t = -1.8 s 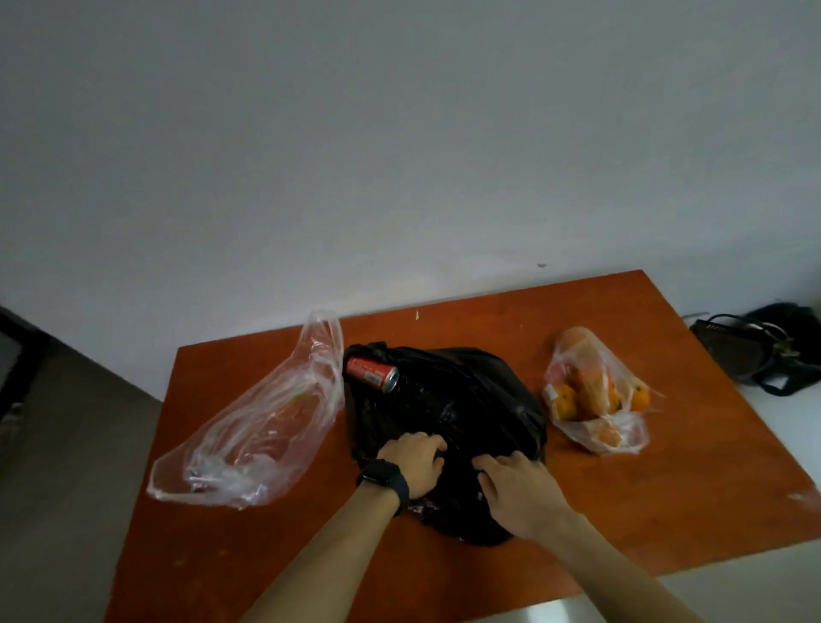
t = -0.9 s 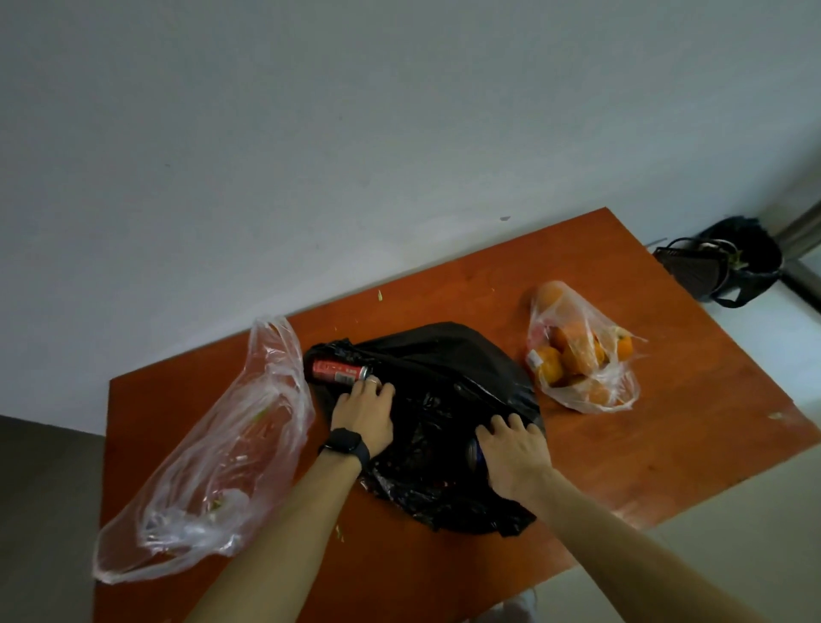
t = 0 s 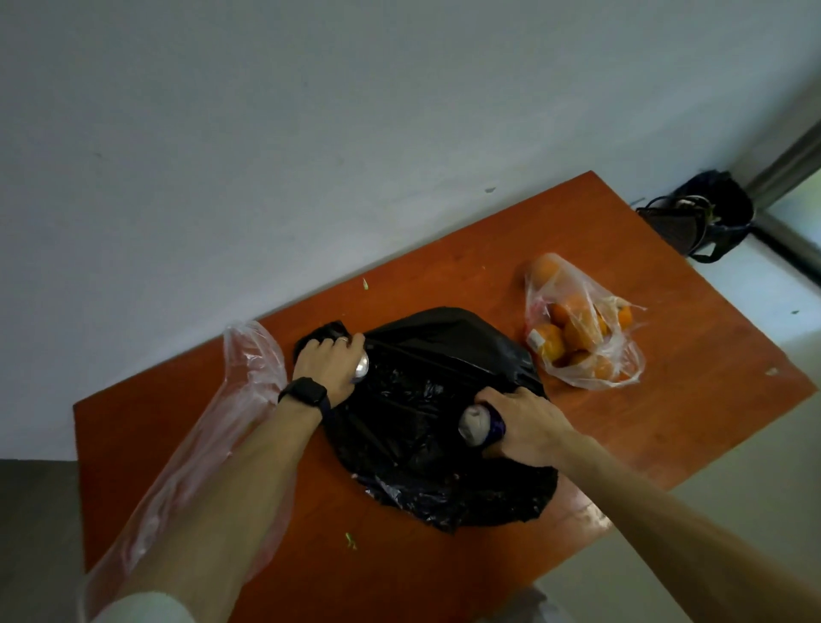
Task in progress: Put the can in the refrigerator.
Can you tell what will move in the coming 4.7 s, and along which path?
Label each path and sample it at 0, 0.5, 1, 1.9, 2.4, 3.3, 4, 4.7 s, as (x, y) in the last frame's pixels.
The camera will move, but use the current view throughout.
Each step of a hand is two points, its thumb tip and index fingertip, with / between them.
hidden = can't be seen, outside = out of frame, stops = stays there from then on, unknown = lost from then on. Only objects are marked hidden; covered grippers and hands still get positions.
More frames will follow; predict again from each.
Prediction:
red Coca-Cola can: (341, 364) (411, 337) outside hidden hidden hidden hidden hidden
blue Pepsi can: (485, 425) (515, 398) outside hidden hidden hidden hidden hidden
left hand: (349, 375)/(355, 339) (433, 336)/(402, 293) outside/(802, 291) unknown
right hand: (481, 453)/(477, 401) (514, 412)/(525, 354) outside unknown

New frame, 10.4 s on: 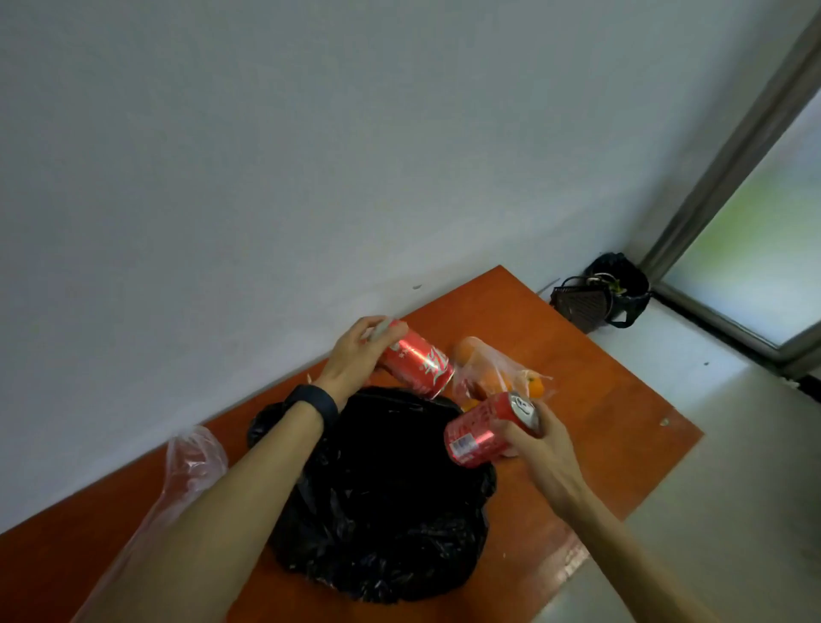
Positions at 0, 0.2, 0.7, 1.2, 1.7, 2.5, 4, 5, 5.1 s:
red Coca-Cola can: (414, 360) (527, 330) outside hidden hidden hidden hidden hidden hidden
red Coca-Cola can: (491, 429) (633, 445) outside hidden hidden hidden hidden hidden hidden
left hand: (408, 321)/(397, 321) (500, 317)/(500, 331) outside unknown
right hand: (489, 427)/(499, 398) (643, 422)/(624, 401) outside unknown

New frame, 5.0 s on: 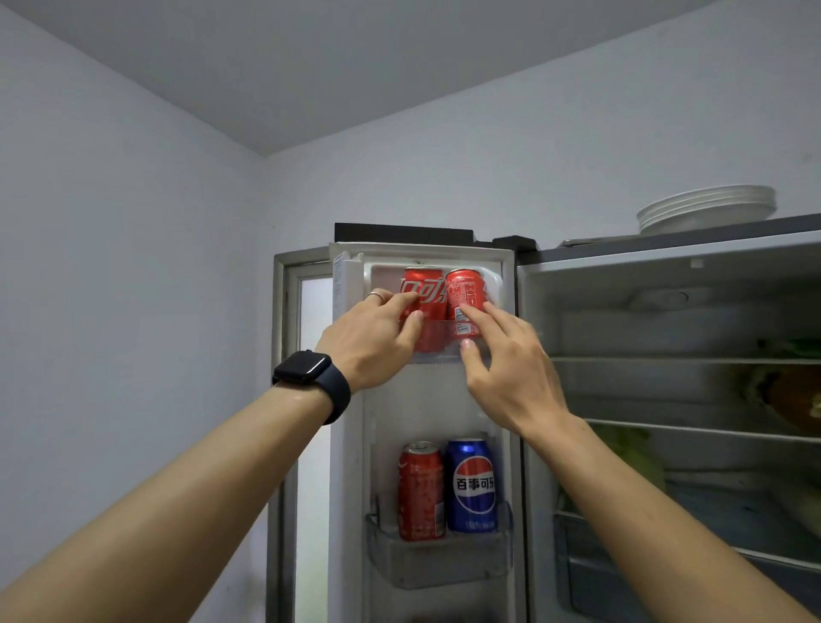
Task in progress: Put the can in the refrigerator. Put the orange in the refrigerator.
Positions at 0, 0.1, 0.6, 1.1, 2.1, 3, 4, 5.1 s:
left hand: (420, 307)/(416, 286) (423, 312)/(418, 286) (407, 308)/(394, 251) (462, 288)/(409, 289) (436, 290)/(409, 273) (319, 435)/(337, 373) unknown
right hand: (465, 337)/(468, 299) (455, 338)/(459, 297) (445, 324)/(456, 288) (460, 331)/(471, 291) (460, 337)/(473, 298) (409, 452)/(406, 389) unknown

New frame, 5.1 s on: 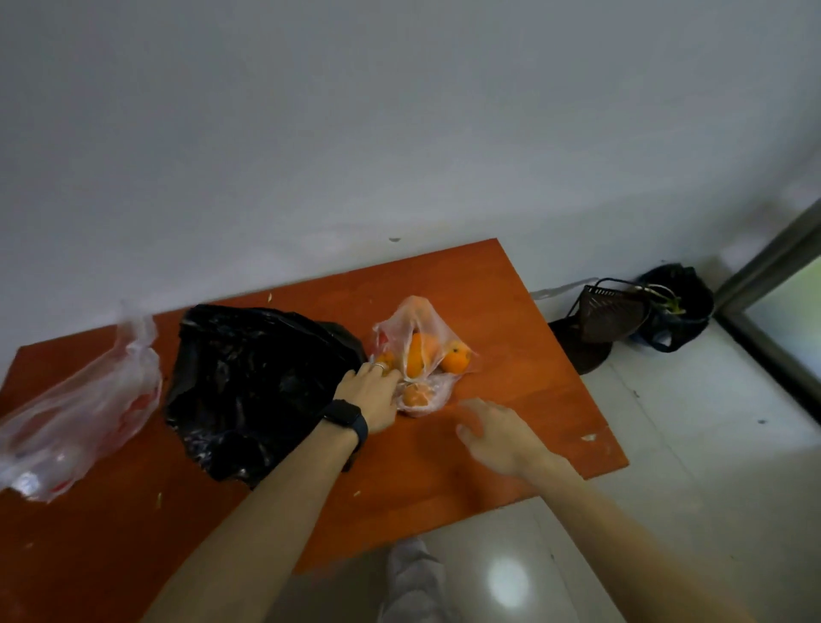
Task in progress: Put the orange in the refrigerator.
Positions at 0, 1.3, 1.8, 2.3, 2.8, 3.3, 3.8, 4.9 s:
small orange: hidden (422, 334) (445, 338) outside hidden hidden hidden hidden
orange with dark stem: (455, 357) (450, 352) (509, 358) outside hidden hidden hidden hidden
left hand: (391, 395)/(396, 379) (430, 346)/(431, 330) (451, 351)/(454, 326) outside unknown
right hand: (459, 426)/(458, 404) (442, 365)/(450, 335) (492, 367)/(524, 343) outside unknown

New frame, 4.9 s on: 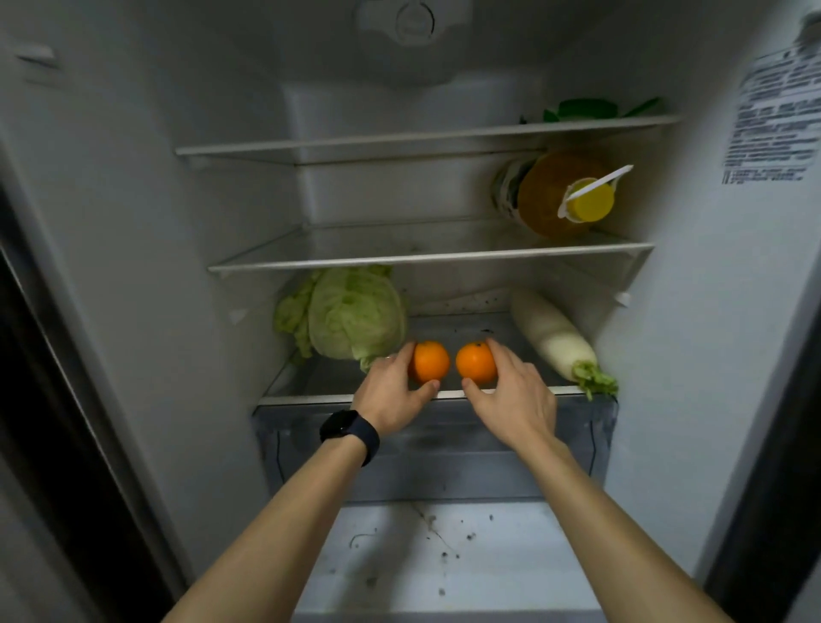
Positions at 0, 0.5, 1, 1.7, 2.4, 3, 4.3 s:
small orange: (430, 361) (427, 363) (427, 363) (427, 363) (427, 363) (428, 363) (333, 488)
orange with dark stem: (477, 362) (477, 363) (477, 363) (477, 363) (477, 363) (476, 363) (410, 479)
clear refrigerator drawer: (434, 450) (434, 450) (435, 463) (438, 566) outside stops
left hand: (439, 380)/(415, 342) (409, 437)/(401, 403) (377, 472)/(386, 418) (332, 540)/(362, 498) outside/(374, 577) (421, 409)/(410, 355) (340, 494)/(324, 476)
right hand: (466, 374)/(491, 333) (503, 430)/(524, 419) (504, 423)/(489, 423) (538, 530)/(514, 538) outside (465, 423)/(471, 384) (364, 469)/(421, 476)

